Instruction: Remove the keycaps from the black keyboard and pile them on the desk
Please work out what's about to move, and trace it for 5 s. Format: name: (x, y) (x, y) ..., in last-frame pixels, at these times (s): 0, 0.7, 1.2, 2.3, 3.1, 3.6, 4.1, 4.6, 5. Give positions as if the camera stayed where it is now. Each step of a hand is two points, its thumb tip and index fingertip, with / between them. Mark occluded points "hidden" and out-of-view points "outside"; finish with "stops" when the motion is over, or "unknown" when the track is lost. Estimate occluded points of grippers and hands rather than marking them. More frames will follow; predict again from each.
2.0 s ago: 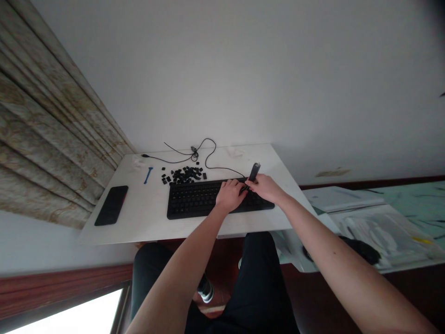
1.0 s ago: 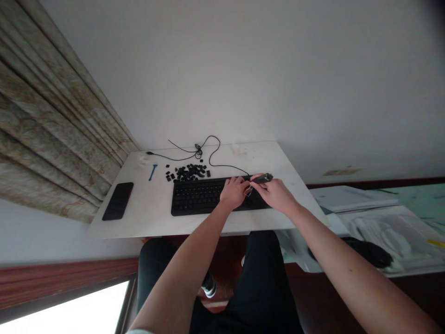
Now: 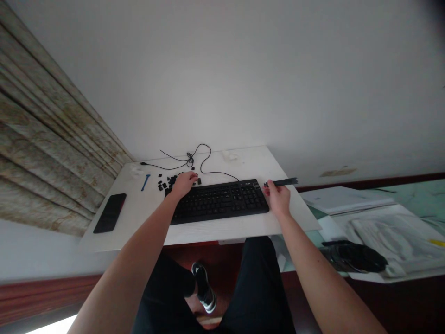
dark flat prying tool: (282, 183) (282, 183) (283, 182) (254, 177) (256, 181) (262, 181) (286, 183) stops
left hand: (197, 178)/(198, 179) (212, 179)/(218, 177) (238, 194)/(243, 190) (242, 194)/(243, 190) (245, 194)/(244, 191) (245, 194)/(244, 191) (240, 190)/(241, 189) (217, 176)/(217, 178) (198, 174)/(199, 174)
right hand: (268, 180)/(266, 187) (268, 180)/(266, 186) (269, 180)/(268, 186) (243, 184)/(247, 185) (244, 188)/(244, 187) (245, 187)/(246, 185) (271, 178)/(271, 184) stops

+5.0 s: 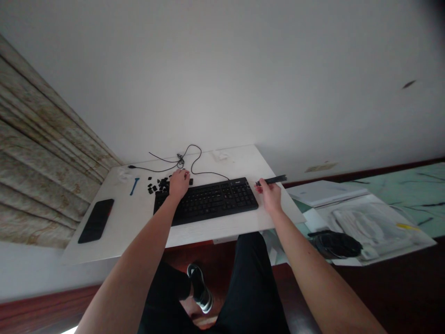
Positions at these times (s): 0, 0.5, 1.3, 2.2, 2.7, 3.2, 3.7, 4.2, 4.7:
dark flat prying tool: (272, 180) (273, 180) (253, 175) (250, 179) (252, 181) (273, 177) (276, 180) stops
left hand: (188, 175)/(190, 175) (237, 194)/(240, 187) (238, 189)/(238, 188) (240, 192)/(239, 189) (240, 192)/(239, 189) (237, 189)/(237, 187) (217, 177)/(217, 177) (199, 176)/(202, 174) (238, 193)/(241, 187)
right hand: (260, 178)/(259, 184) (261, 178)/(260, 184) (242, 180)/(246, 186) (238, 186)/(239, 185) (238, 186)/(239, 185) (259, 175)/(260, 180) (264, 178)/(263, 183) stops

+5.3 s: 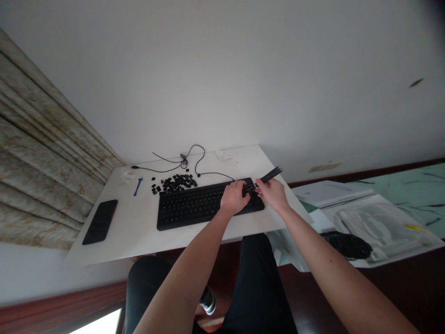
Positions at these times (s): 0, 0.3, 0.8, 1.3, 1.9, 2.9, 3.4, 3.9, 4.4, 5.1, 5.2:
dark flat prying tool: (269, 176) (264, 175) (262, 174) (260, 175) (264, 184) (260, 189) (259, 196) (259, 197) (258, 201) (258, 177) (257, 180)
right hand: (254, 179)/(257, 183) (252, 179)/(255, 183) (250, 180)/(255, 182) (249, 181)/(252, 183) (251, 190)/(251, 189) (252, 193)/(249, 191) (252, 197)/(248, 193) (251, 198)/(248, 193) (252, 200)/(247, 197) (249, 184)/(248, 185) (249, 186)/(248, 187)

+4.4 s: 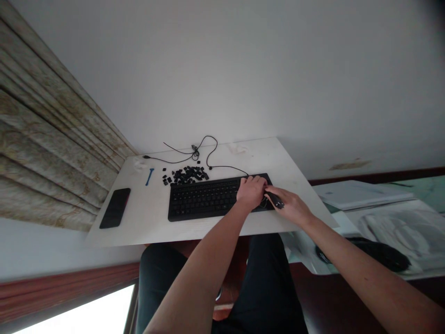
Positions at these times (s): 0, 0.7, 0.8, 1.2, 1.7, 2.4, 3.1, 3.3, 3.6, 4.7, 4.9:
dark flat prying tool: (275, 199) (277, 173) (275, 177) (272, 175) (308, 180) (305, 179) (306, 179) (304, 178) (304, 175) (288, 178) (286, 180)
left hand: (265, 188)/(265, 187) (267, 187)/(263, 184) (266, 187)/(263, 184) (266, 187)/(264, 182) (262, 183)/(264, 181) (207, 170)/(207, 172) (262, 188)/(264, 178) (263, 189)/(264, 180) (267, 190)/(266, 180) (275, 191)/(270, 184) (275, 191)/(270, 185)
right hand: (269, 198)/(263, 194) (266, 180)/(265, 182) (266, 182)/(264, 183) (264, 182)/(263, 182) (292, 175)/(291, 180) (290, 176)/(288, 180) (291, 176)/(288, 180) (289, 177)/(287, 180) (286, 176)/(285, 178) (274, 183)/(273, 184) (273, 186)/(270, 185)

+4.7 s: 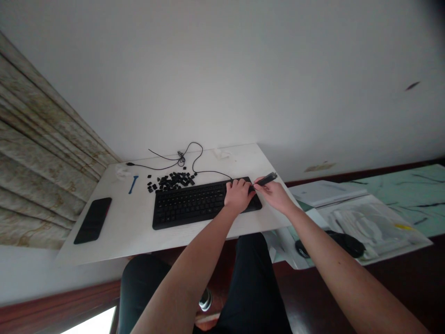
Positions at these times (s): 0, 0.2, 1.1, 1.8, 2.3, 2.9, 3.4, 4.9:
dark flat prying tool: (266, 180) (264, 182) (284, 182) (279, 181) (278, 180) (277, 180) (277, 175) (161, 190)
left hand: (255, 192)/(251, 187) (255, 192)/(252, 187) (243, 182)/(248, 180) (171, 172)/(172, 173) (175, 170)/(175, 170) (161, 177)/(164, 175) (150, 209)/(155, 205) (153, 214)/(158, 206)
right hand: (254, 185)/(253, 186) (253, 188)/(251, 187) (270, 178)/(268, 182) (267, 178)/(265, 182) (265, 178)/(263, 182) (265, 178)/(264, 182) (260, 174)/(260, 179) (155, 200)/(159, 200)

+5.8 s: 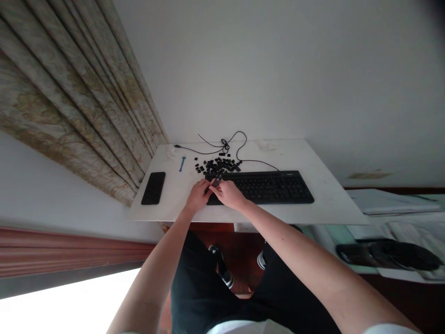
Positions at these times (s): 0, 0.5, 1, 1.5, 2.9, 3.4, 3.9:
dark flat prying tool: (217, 181) (215, 186) (216, 192) (214, 168) (216, 173) (206, 169) hidden
right hand: (210, 189)/(209, 187) (210, 190)/(209, 190) (211, 193)/(208, 192) (210, 176)/(211, 179) (211, 179)/(212, 181) (205, 179)/(207, 178) unknown

